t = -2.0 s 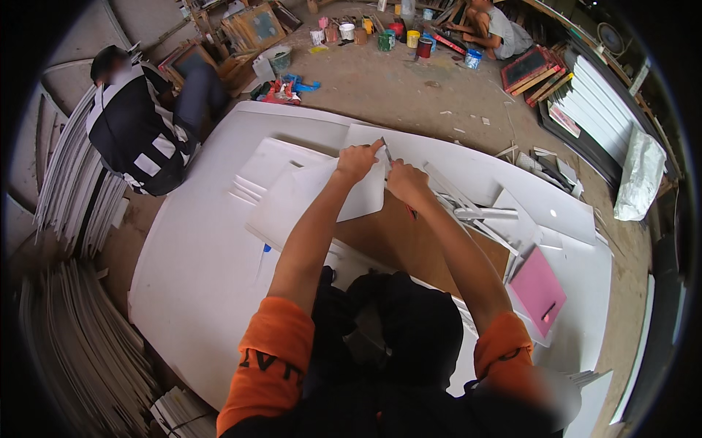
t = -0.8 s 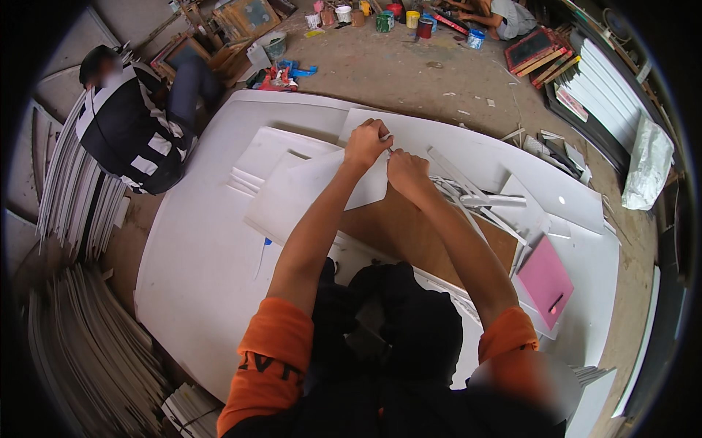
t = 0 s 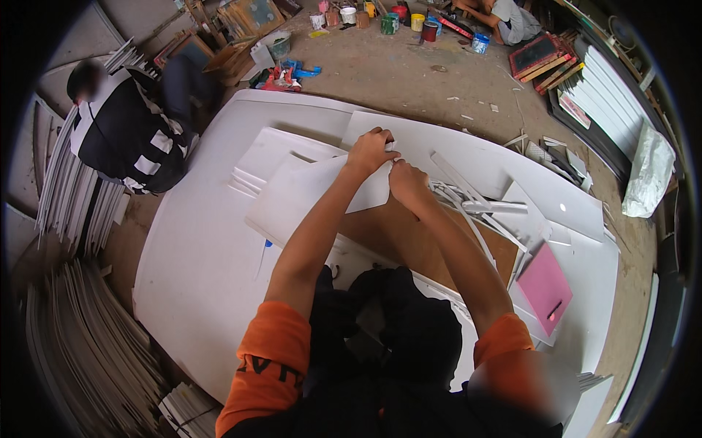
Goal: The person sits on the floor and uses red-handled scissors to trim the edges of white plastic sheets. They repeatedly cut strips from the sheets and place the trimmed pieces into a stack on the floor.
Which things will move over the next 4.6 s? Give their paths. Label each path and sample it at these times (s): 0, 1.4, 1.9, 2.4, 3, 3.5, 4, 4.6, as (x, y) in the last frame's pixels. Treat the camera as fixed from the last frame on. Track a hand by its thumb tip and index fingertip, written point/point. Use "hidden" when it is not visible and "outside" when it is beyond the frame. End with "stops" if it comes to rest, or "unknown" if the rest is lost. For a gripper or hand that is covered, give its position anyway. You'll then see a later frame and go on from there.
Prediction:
red-handled cutter: (394, 162) (394, 173) (390, 174) (394, 179) (393, 179) hidden hidden hidden
right hand: (397, 172)/(400, 173) (399, 184)/(401, 186) (393, 185)/(397, 185) (398, 194)/(401, 191) (392, 190)/(398, 190) (392, 192)/(398, 192) (396, 202)/(398, 200) (393, 208)/(395, 204)

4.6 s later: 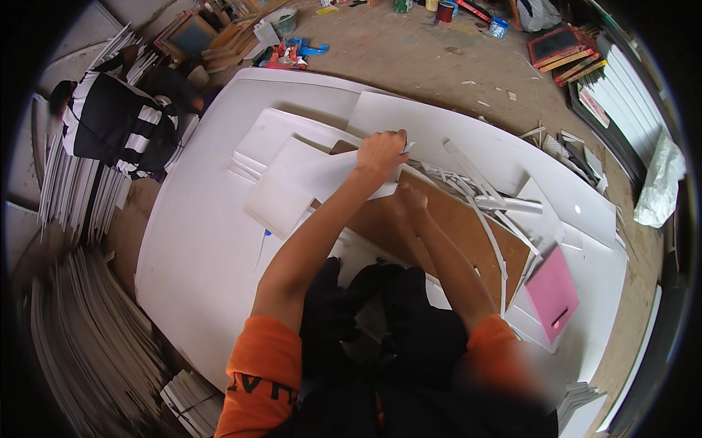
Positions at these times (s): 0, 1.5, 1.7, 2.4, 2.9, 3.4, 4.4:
white plastic sheet: (356, 175) (351, 173) (355, 146) (436, 133) (348, 164) (330, 177) (339, 189)
red-handled cutter: hidden (397, 198) (426, 163) (462, 87) (410, 127) (420, 143) (437, 138)
left hand: (406, 154)/(397, 143) (394, 147)/(381, 134) (354, 107)/(332, 99) (393, 123)/(365, 90) (388, 131)/(372, 122) (394, 137)/(387, 128) (402, 150)/(402, 141)
right hand: (400, 199)/(402, 195) (396, 205)/(405, 204) (421, 163)/(431, 163) (474, 105)/(485, 89) (412, 141)/(436, 134) (421, 151)/(444, 152) (430, 145)/(449, 149)

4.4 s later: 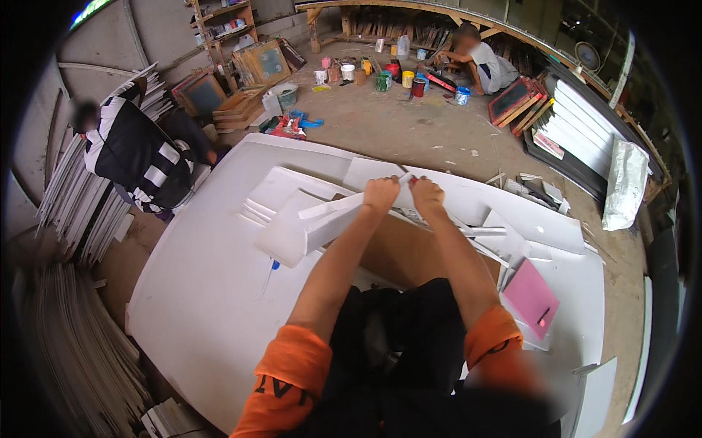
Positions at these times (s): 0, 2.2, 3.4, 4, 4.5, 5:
white plastic sheet: (342, 216) (487, 155) (597, 402) (601, 384) stops
red-handled cutter: (410, 176) (413, 222) stops
left hand: (387, 186)/(387, 180) (406, 121)/(413, 125) (595, 372)/(603, 352) (501, 209)/(501, 202) (337, 205)/(332, 200) (285, 239)/(276, 229)
right hand: (406, 183)/(420, 187) (538, 205)/(541, 194) (582, 437)/(590, 437) (534, 232)/(529, 228) (394, 224)/(393, 223) (343, 215)/(344, 209)

